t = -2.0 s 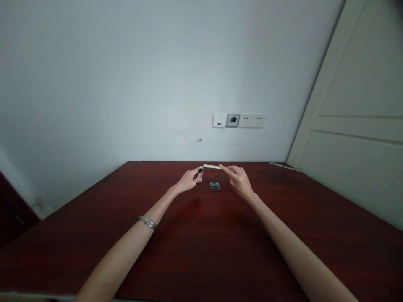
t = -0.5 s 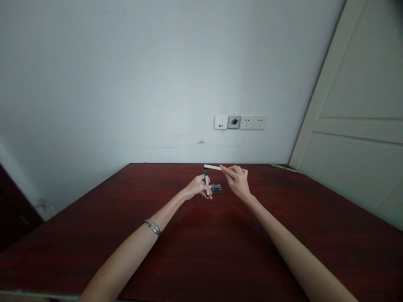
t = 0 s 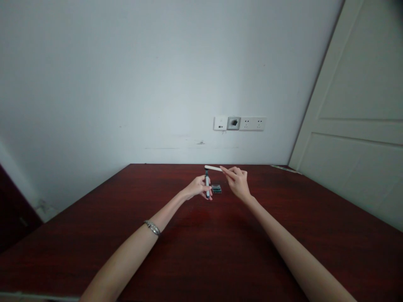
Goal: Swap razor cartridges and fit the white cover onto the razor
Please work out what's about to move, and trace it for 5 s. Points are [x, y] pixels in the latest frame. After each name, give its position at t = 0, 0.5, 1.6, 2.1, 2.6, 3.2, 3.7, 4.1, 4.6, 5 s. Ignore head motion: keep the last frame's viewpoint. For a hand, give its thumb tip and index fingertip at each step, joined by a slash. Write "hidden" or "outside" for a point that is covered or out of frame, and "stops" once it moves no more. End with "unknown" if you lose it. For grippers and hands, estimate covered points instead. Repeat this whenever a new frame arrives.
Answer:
gray and black razor handle: [208, 184] [206, 181] [203, 178] [204, 181] [204, 180] [204, 180] [204, 179] [204, 177] [204, 177] [200, 173]
white toothbrush: [220, 169] [221, 169] [212, 182] [214, 179] [211, 184] [210, 179] [208, 181] [205, 184] [204, 184] [218, 170]
left hand: [213, 189]/[209, 184] [212, 188]/[208, 183] [208, 186]/[207, 181] [209, 187]/[207, 183] [209, 186]/[206, 181] [207, 188]/[207, 182] [207, 187]/[207, 181] [207, 186]/[206, 181] [207, 185]/[205, 181] [200, 177]/[202, 177]
right hand: [228, 174]/[222, 167] [228, 174]/[222, 168] [210, 184]/[209, 188] [212, 182]/[210, 185] [210, 184]/[208, 187] [208, 184]/[206, 187] [207, 182]/[205, 185] [205, 184]/[204, 187] [205, 187]/[203, 190] [220, 172]/[218, 176]

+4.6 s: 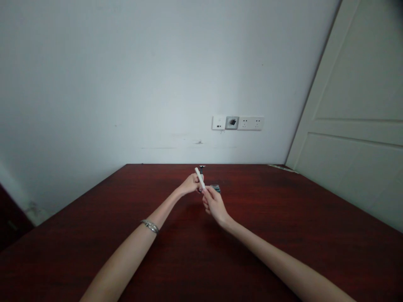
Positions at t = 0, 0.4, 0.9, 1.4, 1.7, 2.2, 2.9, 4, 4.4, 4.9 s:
gray and black razor handle: [202, 177] [198, 173] [199, 177] [199, 178] [200, 179] [200, 177] [201, 177] [206, 182] [207, 184] [208, 185]
white toothbrush: [203, 185] [217, 170] [216, 182] [220, 182] [216, 184] [217, 182] [218, 180] [218, 177] stops
left hand: [205, 186]/[204, 181] [199, 177]/[201, 177] [196, 178]/[202, 179] [196, 179]/[202, 180] [197, 179]/[203, 181] [198, 179]/[203, 181] [200, 179]/[204, 180] [209, 188]/[208, 184] [212, 190]/[209, 186] [213, 192]/[210, 188]
right hand: [204, 187]/[202, 191] [219, 172]/[217, 176] [217, 181]/[219, 190] [220, 182]/[221, 190] [219, 183]/[221, 191] [219, 183]/[220, 190] [220, 180]/[220, 187] [222, 178]/[221, 180] stops

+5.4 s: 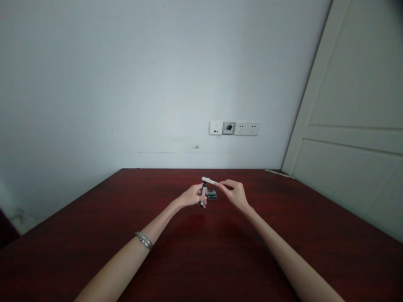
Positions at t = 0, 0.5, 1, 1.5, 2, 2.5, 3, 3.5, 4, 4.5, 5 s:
gray and black razor handle: [204, 193] [200, 189] [200, 188] [199, 187] [198, 187] [199, 185] [199, 185] [198, 186] [196, 186] [195, 183] [197, 186]
white toothbrush: [215, 183] [220, 178] [214, 180] [214, 179] [214, 179] [213, 185] [211, 192] [212, 191] [216, 189] [219, 185] [206, 175]
left hand: [209, 199]/[205, 195] [206, 195]/[202, 191] [205, 194]/[201, 190] [204, 194]/[201, 189] [203, 194]/[201, 189] [196, 187]/[200, 187] [194, 186]/[200, 187] [194, 188]/[200, 189] [192, 187]/[198, 189] [195, 185]/[197, 187] [202, 192]/[199, 188]
right hand: [219, 184]/[218, 186] [223, 180]/[219, 183] [217, 181]/[213, 186] [218, 181]/[214, 180] [219, 182]/[216, 179] [216, 186]/[214, 189] [216, 191]/[214, 195] [215, 191]/[214, 195] [218, 189]/[216, 191] [220, 187]/[219, 188] [209, 176]/[210, 177]

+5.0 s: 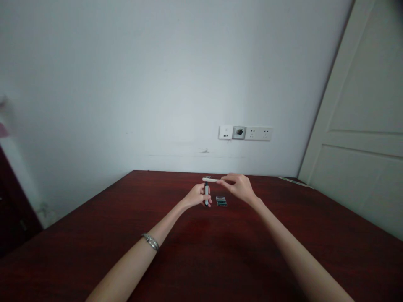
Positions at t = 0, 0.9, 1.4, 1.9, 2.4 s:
white toothbrush: [217, 180] [225, 176] [225, 176] [231, 171] [223, 192]
right hand: [220, 181]/[220, 183] [227, 176]/[226, 178] [227, 177]/[227, 179] [233, 173]/[232, 178] [221, 186]/[219, 188]

